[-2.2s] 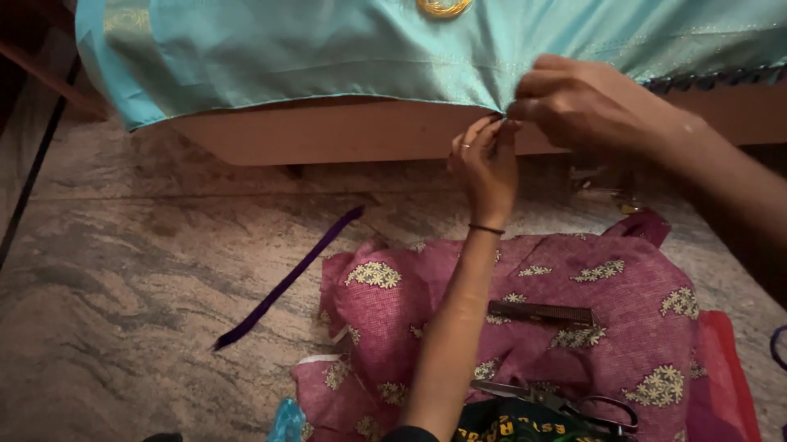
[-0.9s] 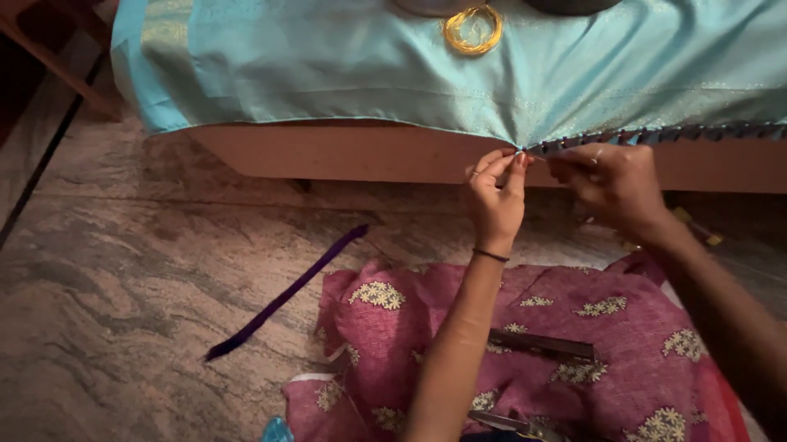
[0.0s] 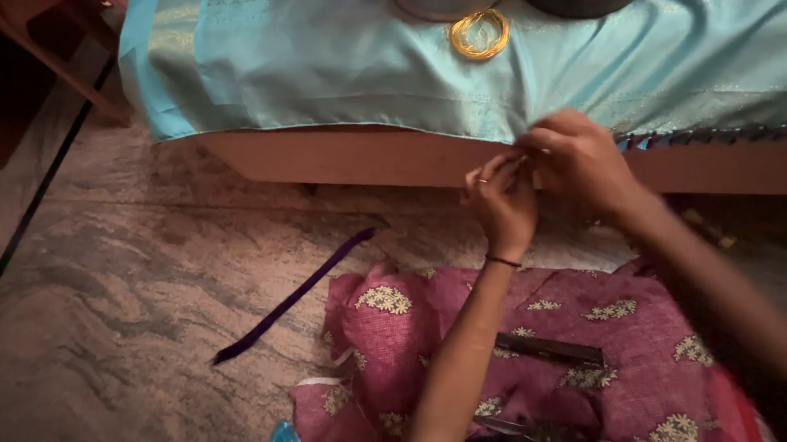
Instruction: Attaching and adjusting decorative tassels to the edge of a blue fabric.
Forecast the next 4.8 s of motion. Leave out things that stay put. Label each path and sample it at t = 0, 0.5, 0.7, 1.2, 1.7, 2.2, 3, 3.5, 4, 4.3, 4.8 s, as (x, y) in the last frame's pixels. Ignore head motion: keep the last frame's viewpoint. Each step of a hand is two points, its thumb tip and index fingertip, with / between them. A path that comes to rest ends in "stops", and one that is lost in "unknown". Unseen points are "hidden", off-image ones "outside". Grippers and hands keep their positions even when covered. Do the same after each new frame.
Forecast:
blue and purple tassel thread bundle: hidden hidden hidden (529, 189) hidden hidden hidden (531, 181) (528, 171) (531, 172) (532, 178)
left hand: (527, 166)/(524, 159) (524, 164)/(533, 165) (529, 165)/(538, 168) (536, 167)/(529, 162) (534, 161)/(532, 171) (535, 162)/(530, 169) (533, 178)/(548, 152) (536, 154)/(530, 150) (537, 160)/(530, 156) (543, 160)/(534, 156) (531, 155)/(528, 152)
right hand: (529, 157)/(516, 144) (539, 171)/(536, 155) (544, 170)/(539, 159) (545, 162)/(545, 152) (566, 137)/(570, 131) (550, 152)/(558, 143) (549, 155)/(543, 157) (543, 169)/(542, 166) (549, 167)/(548, 153) (549, 168)/(554, 153) (559, 166)/(561, 161)

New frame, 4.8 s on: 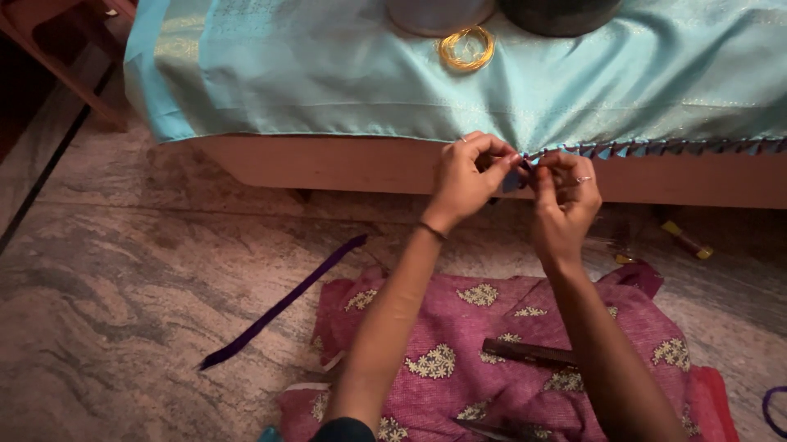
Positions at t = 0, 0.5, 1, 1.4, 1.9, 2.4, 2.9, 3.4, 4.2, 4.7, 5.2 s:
blue and purple tassel thread bundle: (515, 178) (516, 181) (523, 181) (524, 185) (518, 179) (520, 180) (517, 175) (515, 175) (525, 166) (527, 191) (498, 177)
left hand: (514, 156)/(512, 153) (519, 159)/(518, 159) (516, 160)/(511, 163) (529, 168)/(525, 158) (514, 153)/(512, 149) (518, 158)/(510, 155) (511, 158)/(508, 152) (517, 161)/(512, 157) (508, 140)/(503, 143) (537, 153)/(543, 162) (498, 152)/(510, 150)
right hand: (540, 167)/(542, 162) (534, 167)/(532, 164) (538, 172)/(539, 172) (544, 163)/(544, 161) (528, 160)/(532, 152) (528, 156)/(530, 147) (526, 156)/(525, 147) (531, 156)/(534, 146) (556, 148)/(562, 140) (553, 156)/(555, 152) (559, 155)/(564, 150)

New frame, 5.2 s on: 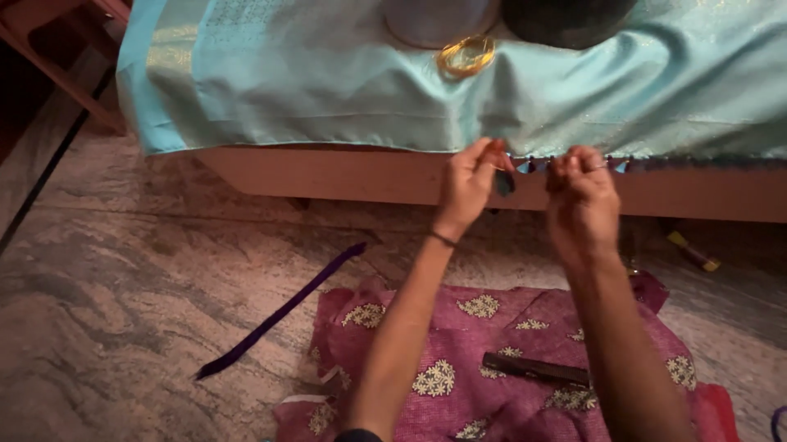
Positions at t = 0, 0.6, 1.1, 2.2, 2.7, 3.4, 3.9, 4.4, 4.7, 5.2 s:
large metal scissors: outside outside outside hidden (617, 321) (624, 327) (629, 309) (616, 287) (596, 304) outside
blue and purple tassel thread bundle: (505, 182) (511, 181) (516, 180) (512, 177) (508, 186) (514, 196) (514, 197) (514, 200) (510, 167) (516, 192)
light blue silk fabric with tassels: (443, 92) (441, 99) (445, 97) (450, 89) (447, 96) (443, 111) stops
left hand: (505, 157)/(517, 155) (531, 185)/(501, 178) (538, 181)/(503, 170) (497, 165)/(500, 166) (495, 167)/(501, 167) (494, 170)/(500, 169) (500, 173)/(504, 175) (502, 175)/(504, 176) (496, 176)/(493, 165) (516, 168)/(524, 177)
right hand: (567, 160)/(572, 156) (546, 265)/(532, 261) (554, 319)/(546, 314) unknown

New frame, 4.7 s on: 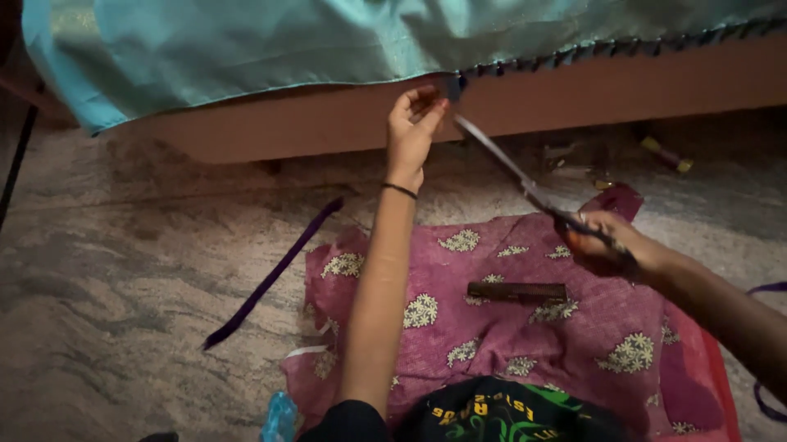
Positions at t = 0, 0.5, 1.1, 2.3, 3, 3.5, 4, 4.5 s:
large metal scissors: (534, 194) (509, 348) (513, 329) (513, 329) (513, 329) (517, 343) (540, 296) (604, 119)
blue and purple tassel thread bundle: (454, 88) (461, 111) (462, 119) (450, 110) (457, 118) (461, 115) (461, 120) (461, 122)
light blue silk fabric with tassels: (375, 37) (376, 33) (373, 27) (367, 17) (368, 22) (373, 25) stops
left hand: (441, 100)/(438, 90) (455, 85)/(466, 94) (465, 102)/(472, 99) (457, 98)/(459, 95) (457, 96)/(459, 97) (461, 91)/(469, 93) (462, 91)/(470, 99) (462, 97)/(473, 99)
right hand: (576, 241)/(578, 251) (550, 379)/(542, 352) (489, 113)/(485, 97) (465, 106)/(457, 79) (530, 263)/(525, 262) (580, 361)/(544, 343) (588, 302)/(577, 294) (622, 184)/(646, 165)

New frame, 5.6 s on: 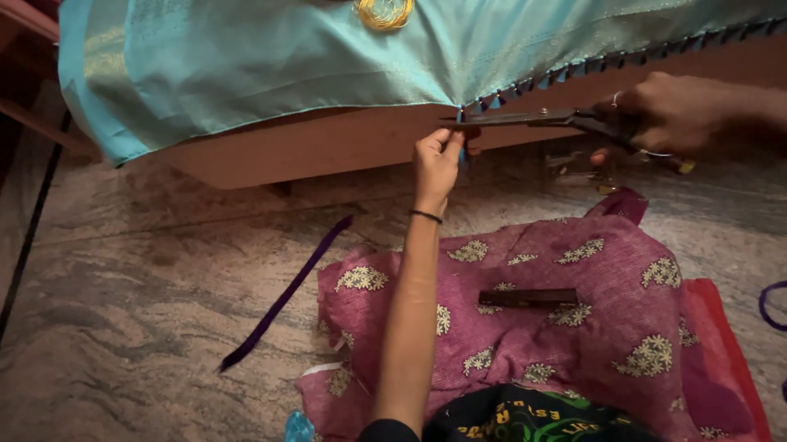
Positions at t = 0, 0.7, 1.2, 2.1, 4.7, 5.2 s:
large metal scissors: (553, 119) (554, 121) (567, 133) hidden (574, 374) (574, 374)
blue and purple tassel thread bundle: (462, 145) (466, 148) (471, 149) (492, 201) (449, 312) (449, 312)
light blue silk fabric with tassels: (375, 52) (375, 54) (389, 55) (389, 55) (389, 36) (395, 46)
left hand: (462, 131)/(474, 130) (464, 129)/(477, 129) (466, 132)/(469, 131) (481, 183)/(491, 181) (464, 90)/(473, 94) (467, 96)/(475, 100)
right hand: (624, 147)/(628, 136) (611, 160)/(635, 144) (640, 161)/(631, 162) (504, 218)/(503, 218) unknown

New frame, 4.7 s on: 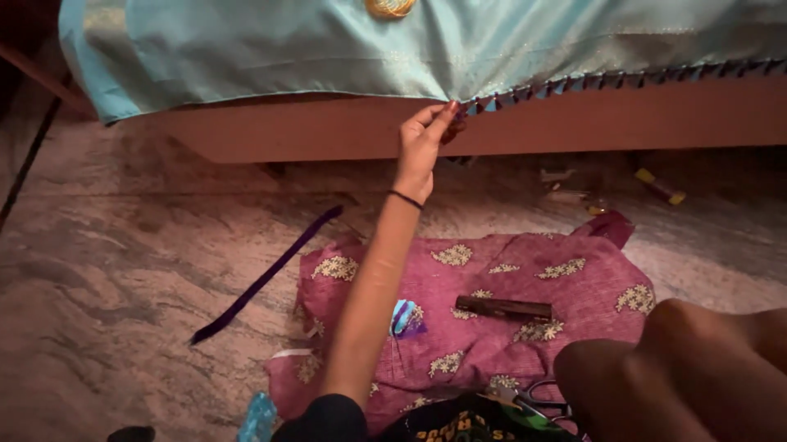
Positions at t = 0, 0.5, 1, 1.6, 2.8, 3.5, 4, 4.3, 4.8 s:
light blue silk fabric with tassels: (381, 44) (386, 54) (385, 60) (372, 61) (372, 52) (376, 52) (371, 50) (369, 53) (368, 56)
left hand: (452, 107)/(461, 112) (455, 113)/(463, 118) (419, 113)/(439, 105) (459, 127)/(461, 126) (449, 119)/(446, 126) (449, 121)/(449, 123) (461, 126)/(461, 125) (463, 125)/(462, 125) (476, 125)/(476, 126)

